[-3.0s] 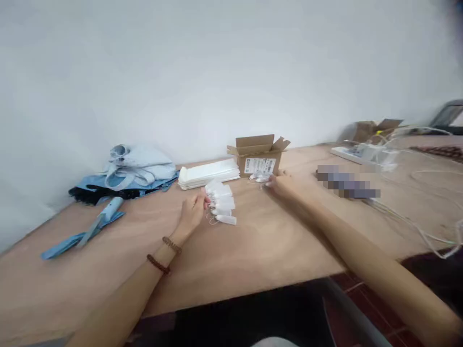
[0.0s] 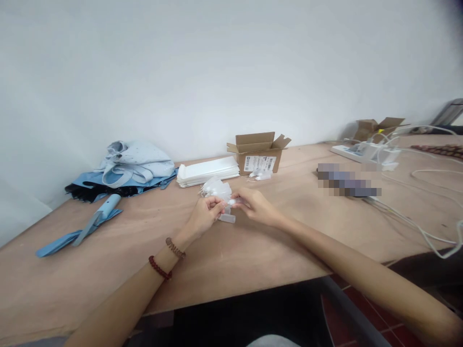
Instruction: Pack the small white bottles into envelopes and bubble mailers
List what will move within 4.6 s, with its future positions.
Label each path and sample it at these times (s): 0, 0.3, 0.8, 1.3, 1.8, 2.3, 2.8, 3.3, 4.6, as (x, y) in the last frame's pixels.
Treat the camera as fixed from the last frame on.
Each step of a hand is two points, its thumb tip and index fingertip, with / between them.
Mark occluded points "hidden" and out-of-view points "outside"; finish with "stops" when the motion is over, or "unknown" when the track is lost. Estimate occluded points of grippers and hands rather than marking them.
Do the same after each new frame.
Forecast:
small white bottle with key ring: hidden hidden hidden (262, 177) (260, 180) (235, 197) stops
left hand: (228, 202)/(225, 210) (229, 199)/(225, 207) (227, 201)/(225, 207) (213, 192)/(207, 205) (217, 195)/(212, 206) (220, 195)/(222, 200) (216, 192)/(216, 199) (218, 195)/(219, 202) (219, 194)/(219, 201)
right hand: (235, 205)/(232, 203) (235, 201)/(233, 199) (233, 203)/(232, 199) (265, 182)/(259, 175) (262, 182)/(260, 180) (236, 191)/(233, 198) (234, 196)/(230, 197) stops

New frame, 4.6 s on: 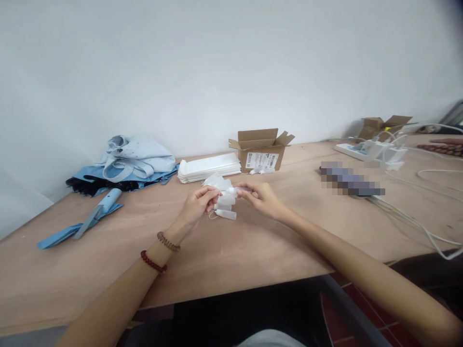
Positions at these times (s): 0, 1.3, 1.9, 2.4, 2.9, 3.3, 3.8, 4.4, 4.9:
left hand: (220, 190)/(221, 197) (220, 191)/(222, 198) (219, 192)/(223, 193) (215, 187)/(219, 192) (221, 192)/(222, 197) (223, 193)/(223, 199) (226, 199)/(226, 207) (223, 191)/(226, 202) (226, 197)/(225, 207)

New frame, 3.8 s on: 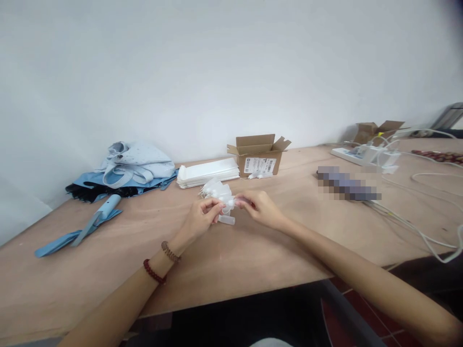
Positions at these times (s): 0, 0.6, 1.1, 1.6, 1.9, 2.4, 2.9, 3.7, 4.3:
left hand: (224, 203)/(225, 212) (221, 196)/(225, 207) (224, 202)/(223, 212) (232, 210)/(232, 211) (225, 202)/(225, 202) (227, 203)/(225, 211) (226, 202)/(225, 210) (224, 201)/(221, 209) (201, 187)/(203, 184)
right hand: (237, 201)/(233, 205) (237, 197)/(234, 199) (237, 200)/(232, 200) (234, 203)/(229, 204) (238, 197)/(234, 197) (236, 202)/(231, 201) (236, 202)/(231, 201) (234, 202)/(231, 201) (257, 177)/(254, 175)

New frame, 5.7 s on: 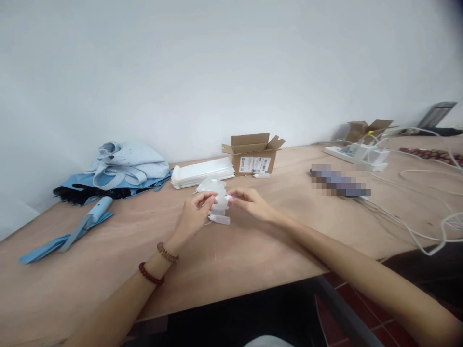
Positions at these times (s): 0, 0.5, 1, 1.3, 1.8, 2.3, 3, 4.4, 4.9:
small white bottle with key ring: (263, 174) (263, 174) (263, 174) (263, 174) (263, 174) (263, 174) hidden (246, 194) (241, 186)
left hand: (215, 197)/(218, 196) (220, 200)/(219, 204) (221, 203)/(219, 197) (223, 206)/(220, 198) (224, 206)/(219, 197) (222, 206)/(219, 214) (210, 197)/(210, 200) (202, 200)/(200, 196) (210, 199)/(209, 197)
right hand: (228, 199)/(224, 201) (229, 201)/(226, 203) (229, 203)/(225, 205) (228, 207)/(224, 209) (226, 208)/(224, 210) (226, 208)/(224, 211) (246, 176)/(241, 178) (247, 195)/(244, 193) (240, 186)/(237, 187)

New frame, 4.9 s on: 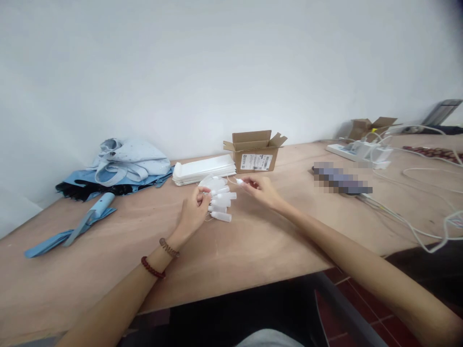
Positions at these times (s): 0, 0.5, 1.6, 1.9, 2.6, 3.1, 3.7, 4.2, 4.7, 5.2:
small white bottle with key ring: (243, 183) (235, 194) (233, 198) (233, 197) (233, 196) (232, 196) (232, 198) (232, 197) (229, 200) (226, 201)
left hand: (211, 195)/(211, 194) (217, 194)/(217, 200) (223, 195)/(220, 202) (221, 194)/(218, 202) (222, 194)/(218, 203) (222, 194)/(218, 204) (222, 195)/(218, 205) (222, 195)/(219, 205) (222, 198)/(219, 206) (214, 193)/(216, 200)
right hand: (242, 183)/(239, 184) (236, 192)/(232, 196) (234, 197)/(228, 201) (234, 195)/(228, 199) (234, 195)/(227, 198) (233, 196)/(230, 196) (233, 196)/(231, 196) (233, 196)/(231, 197) (229, 201)/(228, 200) (228, 201)/(226, 199)

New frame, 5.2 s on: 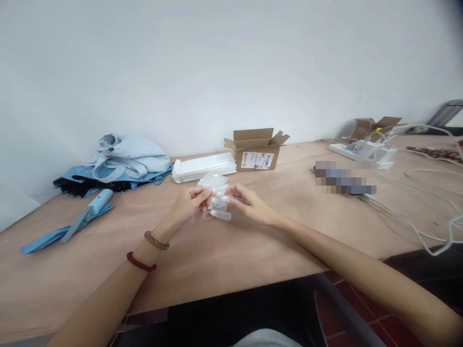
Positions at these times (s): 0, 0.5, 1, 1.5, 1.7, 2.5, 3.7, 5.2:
long white envelope: (205, 163) (205, 163) (205, 163) (205, 163) (205, 163) (203, 164) (203, 163) (259, 170)
left hand: (214, 191)/(216, 198) (220, 200)/(215, 207) (213, 202)/(209, 207) (211, 205)/(206, 210) (210, 203)/(206, 210) (202, 193)/(199, 202) (179, 179)/(175, 176) (213, 187)/(219, 177)
right hand: (228, 200)/(226, 197) (227, 203)/(224, 202) (226, 210)/(225, 201) (228, 210)/(231, 203) (228, 210)/(231, 203) (233, 172)/(228, 168) (250, 178)/(237, 168) (253, 177)/(251, 161)

